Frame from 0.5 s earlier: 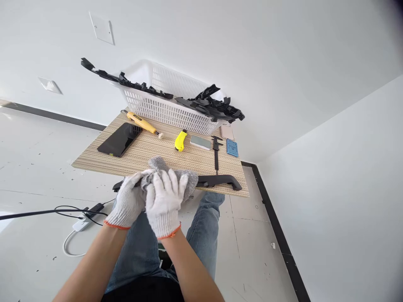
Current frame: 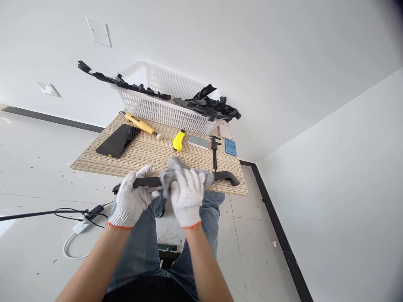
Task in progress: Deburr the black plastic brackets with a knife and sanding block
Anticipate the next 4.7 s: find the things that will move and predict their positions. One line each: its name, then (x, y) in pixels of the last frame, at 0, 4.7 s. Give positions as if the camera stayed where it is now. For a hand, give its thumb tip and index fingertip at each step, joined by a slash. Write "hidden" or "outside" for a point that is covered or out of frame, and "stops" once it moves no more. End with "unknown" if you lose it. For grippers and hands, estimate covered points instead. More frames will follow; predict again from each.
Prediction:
long black plastic bracket: (176, 180) (85, 190)
left hand: (137, 171)/(152, 167) (148, 172)/(153, 176)
right hand: (174, 181)/(175, 171) (180, 178)/(185, 170)

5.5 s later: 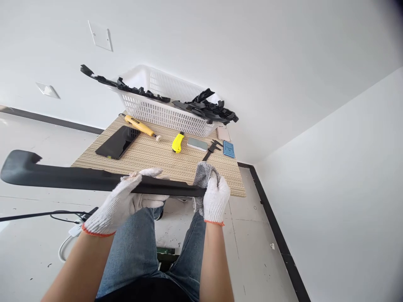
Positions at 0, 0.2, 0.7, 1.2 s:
long black plastic bracket: (110, 182) (129, 181) (119, 186) (107, 191)
gray cloth: (203, 180) (207, 180) (175, 179) (174, 176)
right hand: (213, 172)/(206, 179) (220, 172)/(212, 175) (181, 194)/(183, 173) (173, 183)/(176, 169)

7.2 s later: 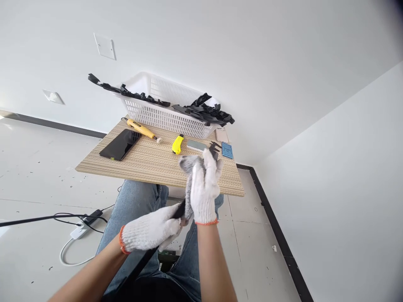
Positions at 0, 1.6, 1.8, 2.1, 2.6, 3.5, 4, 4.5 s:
long black plastic bracket: (178, 213) (161, 208) (163, 206) (163, 211) (166, 205) (168, 205) (165, 212) (165, 214)
gray cloth: (190, 176) (169, 186) (187, 179) (200, 181) (215, 192) (210, 181) (218, 186) hidden
left hand: (184, 226)/(179, 226) (159, 196)/(155, 216) (158, 200)/(154, 220) (159, 204)/(157, 221) (163, 199)/(156, 219) (167, 196)/(159, 217) (169, 203)/(154, 228) (168, 205)/(152, 233)
right hand: (200, 167)/(204, 150) (179, 175)/(179, 166) (197, 162)/(199, 158) (210, 164)/(209, 165) (219, 177)/(219, 171) (223, 168)/(222, 163) (240, 172)/(237, 190) unknown

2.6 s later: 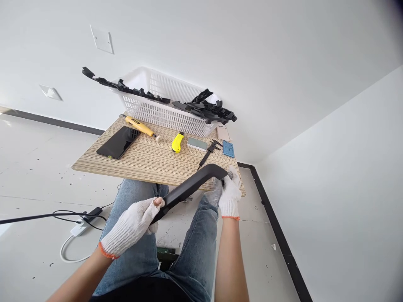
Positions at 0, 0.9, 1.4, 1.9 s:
long black plastic bracket: (165, 206) (166, 205) (164, 212) (163, 215)
gray cloth: (215, 192) (211, 181) (218, 186) hidden
left hand: (162, 199)/(155, 219) (166, 196)/(158, 217) (168, 204)/(152, 229) (166, 206)/(150, 235)
right hand: (220, 177)/(220, 171) (224, 168)/(223, 162) (242, 173)/(238, 191) unknown

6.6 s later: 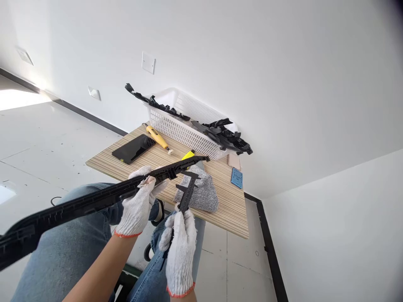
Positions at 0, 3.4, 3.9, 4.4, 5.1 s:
long black plastic bracket: (120, 192) hidden (144, 195) (154, 199) (151, 187)
black caliper: (186, 200) (167, 192) (167, 192) (175, 187) (184, 184)
right hand: (178, 210)/(174, 214) (164, 200)/(170, 196) (165, 198)/(167, 201) (174, 193)/(173, 195) (180, 195)/(189, 187)

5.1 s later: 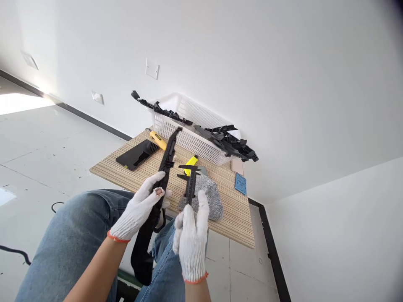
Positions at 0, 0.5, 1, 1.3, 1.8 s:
long black plastic bracket: (157, 195) (143, 192) stops
black caliper: (190, 191) (179, 206) (167, 221) stops
left hand: (166, 187)/(164, 174) (146, 176)/(140, 164) stops

